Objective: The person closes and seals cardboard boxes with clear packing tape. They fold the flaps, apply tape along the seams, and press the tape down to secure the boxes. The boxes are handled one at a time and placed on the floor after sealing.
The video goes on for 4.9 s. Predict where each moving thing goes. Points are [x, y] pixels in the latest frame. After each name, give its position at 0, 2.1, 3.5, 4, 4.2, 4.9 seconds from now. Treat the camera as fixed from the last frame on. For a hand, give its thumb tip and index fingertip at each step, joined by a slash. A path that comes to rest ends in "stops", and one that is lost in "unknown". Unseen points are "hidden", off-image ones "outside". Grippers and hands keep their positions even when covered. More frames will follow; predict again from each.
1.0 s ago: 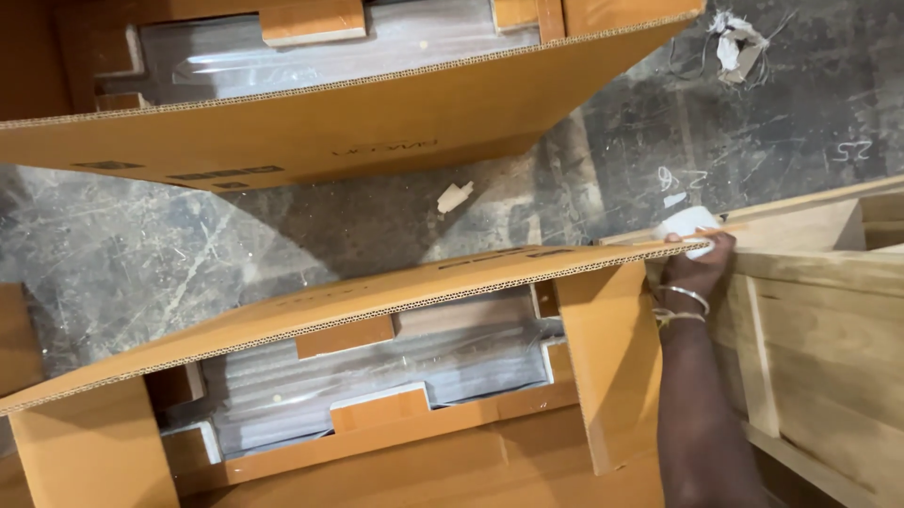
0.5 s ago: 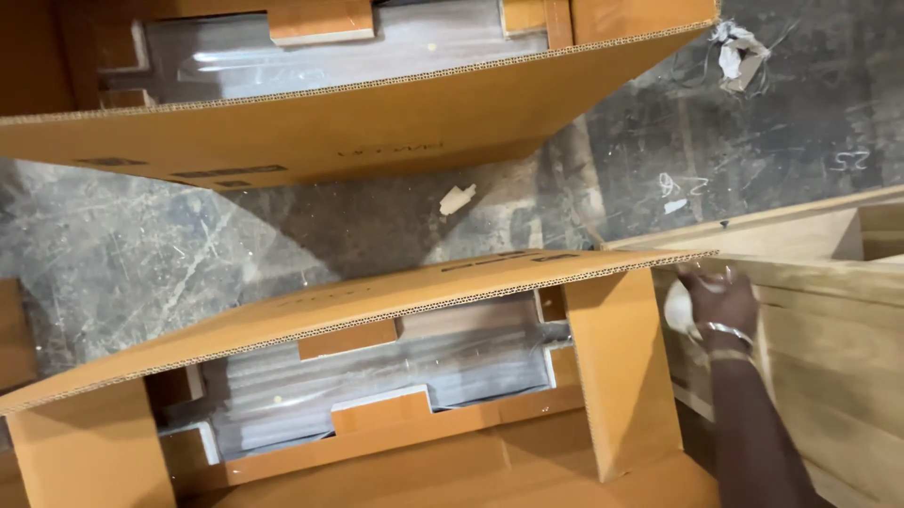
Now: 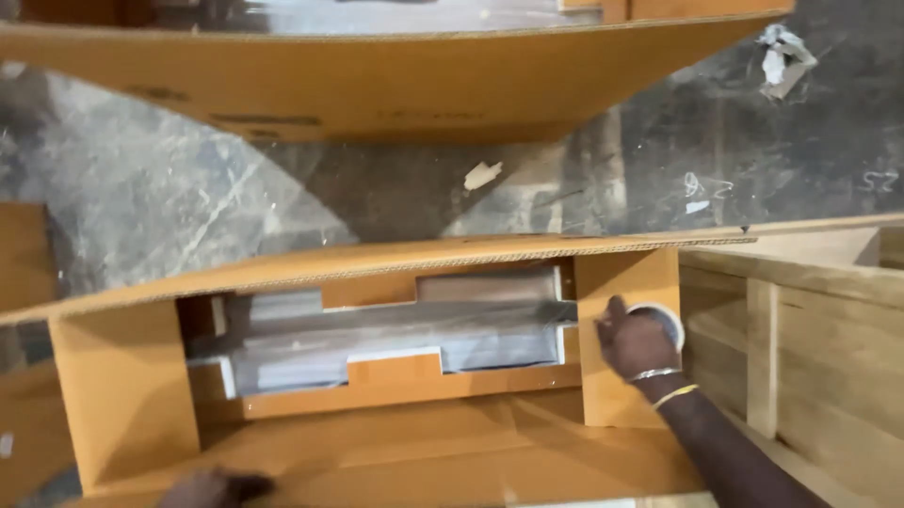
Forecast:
roll of clear packing tape: [655, 332] hidden [421, 301] [403, 321] [391, 330] [389, 342]

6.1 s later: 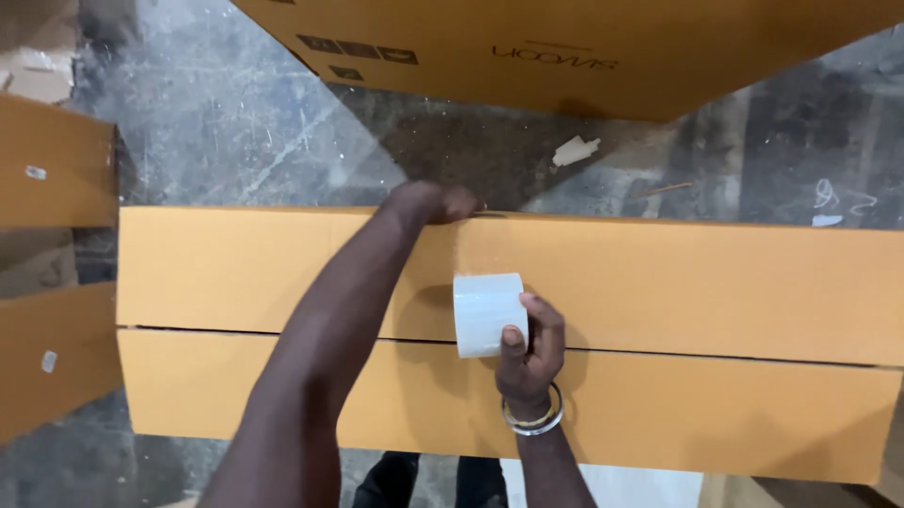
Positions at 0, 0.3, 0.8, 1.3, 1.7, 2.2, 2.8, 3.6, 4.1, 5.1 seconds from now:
roll of clear packing tape: [489, 315] [488, 310] outside [475, 490] [477, 481] [449, 489] outside outside [132, 458] [108, 352]
long orange cardboard box: [501, 343] [509, 344] [504, 333] [504, 308] [480, 294] stops
left hand: [480, 199]/[460, 210] [433, 360]/[410, 305] [442, 410]/[417, 351] [441, 412]/[413, 354] [477, 501]/[477, 475] [481, 464]/[476, 450] [472, 423]/[484, 407] outside/[344, 486] [24, 403]/[47, 390] [168, 299]/[210, 292]
right hand: [511, 330]/[526, 300] [513, 317]/[524, 309] [486, 494]/[489, 488] [484, 484]/[486, 485] [471, 462]/[478, 459] [474, 460]/[482, 447] outside/[470, 503] outside/[356, 489] [121, 443]/[127, 394] [97, 326]/[112, 312]

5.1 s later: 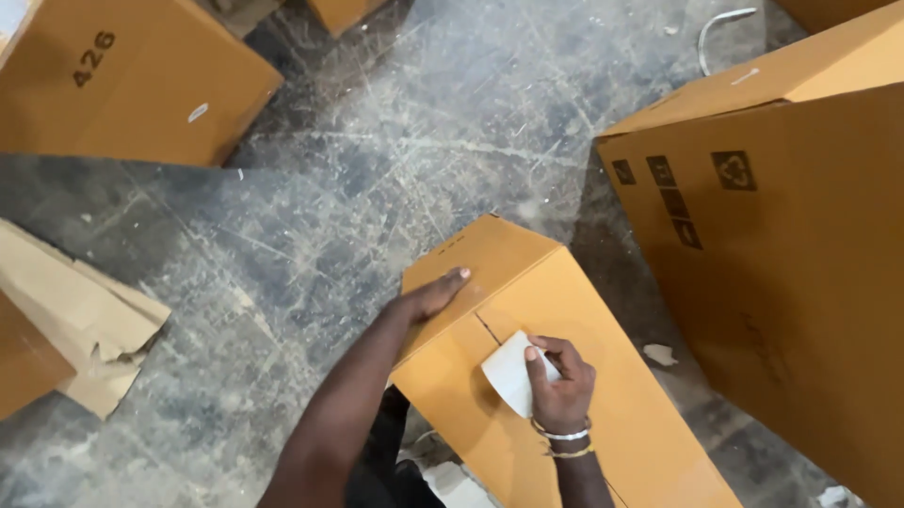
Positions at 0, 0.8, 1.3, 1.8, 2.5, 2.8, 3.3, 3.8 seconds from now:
roll of clear packing tape: [517, 373] [547, 418] outside outside outside outside outside outside
long orange cardboard box: [565, 402] [565, 402] [565, 402] [565, 402] [565, 402] [565, 402] [546, 439] [630, 489]
left hand: [465, 273]/[463, 270] [530, 310]/[499, 254] [639, 476]/[618, 417] [634, 469]/[622, 422] outside outside outside outside
right hand: [531, 351]/[536, 343] [534, 399]/[543, 391] outside outside outside outside outside outside

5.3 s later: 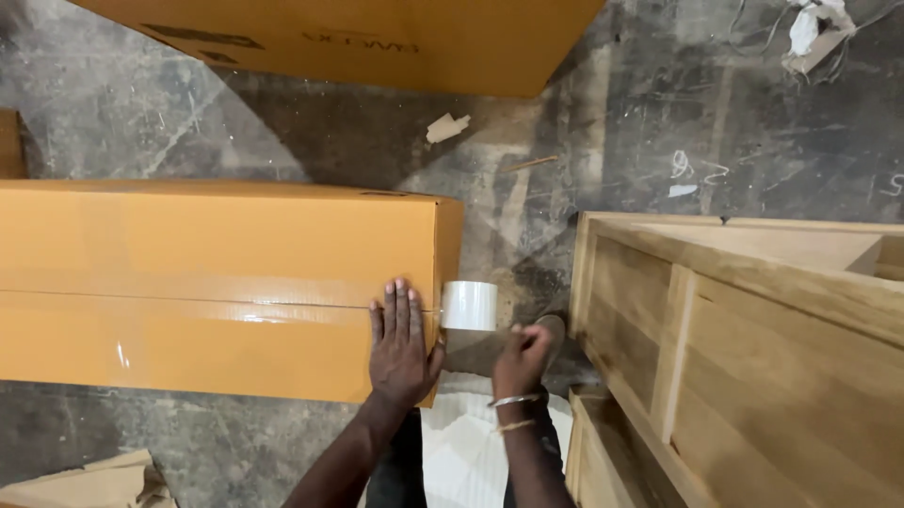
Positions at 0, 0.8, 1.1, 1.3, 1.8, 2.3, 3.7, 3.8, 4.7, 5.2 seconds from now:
roll of clear packing tape: [469, 306] [486, 313] [504, 321] [518, 327] [541, 426] [520, 355] [437, 447] [436, 424] [426, 439] [422, 445]
left hand: [440, 339]/[411, 292] [475, 303]/[471, 276] [477, 289]/[474, 279] [486, 290]/[485, 290] [446, 320]/[465, 284] [519, 343]/[515, 335] [445, 210]/[449, 203] [444, 208]/[449, 203] [447, 450]/[456, 435] [444, 380]/[444, 372]
right hand: [505, 326]/[511, 330] [477, 290]/[465, 274] [488, 283]/[485, 259] [502, 295]/[502, 294] [527, 392]/[530, 395] [532, 344]/[525, 325] [425, 426]/[444, 421] [426, 416]/[446, 414] [432, 432]/[454, 404] [423, 427]/[423, 427]

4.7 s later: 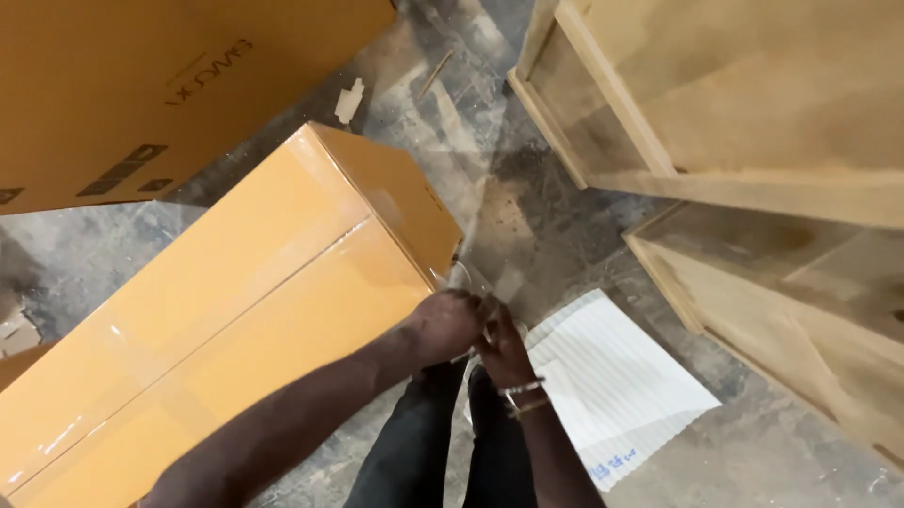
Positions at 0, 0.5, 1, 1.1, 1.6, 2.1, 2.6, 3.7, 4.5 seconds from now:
roll of clear packing tape: [476, 339] [483, 350] [564, 483] [563, 470] [516, 325] [441, 220] [411, 203] [461, 253] [461, 327]
left hand: [487, 330]/[489, 315] [476, 293]/[474, 289] [453, 298]/[467, 267] [458, 298]/[464, 271] [525, 293]/[518, 282] [368, 102]/[355, 108] [303, 104]/[297, 107] [335, 87]/[326, 126] [333, 80]/[322, 111]
right hand: [478, 332]/[484, 299] [478, 339]/[481, 341] [557, 454]/[555, 454] [559, 446]/[557, 448] [538, 299]/[524, 283] [473, 182]/[457, 176] [432, 161]/[414, 170] [478, 216]/[462, 222] [478, 300]/[467, 304]

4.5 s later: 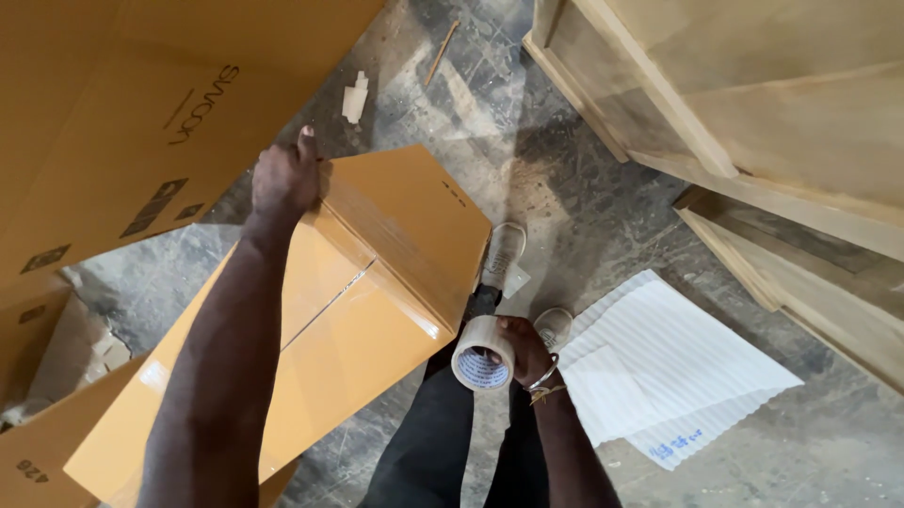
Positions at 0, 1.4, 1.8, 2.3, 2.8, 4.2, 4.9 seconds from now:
roll of clear packing tape: [483, 356] [469, 333] [455, 345] [351, 460] outside [164, 507] [161, 496]
left hand: [310, 129]/[308, 158] [372, 317]/[361, 270] [338, 469]/[329, 437] [268, 503]/[266, 479] outside/[220, 486] outside/[230, 494] [298, 441]/[316, 419]
right hand: [498, 326]/[487, 329] [508, 325]/[484, 332] [482, 359]/[466, 361] [387, 466]/[363, 470] outside [195, 496]/[184, 497] [196, 488]/[188, 485]

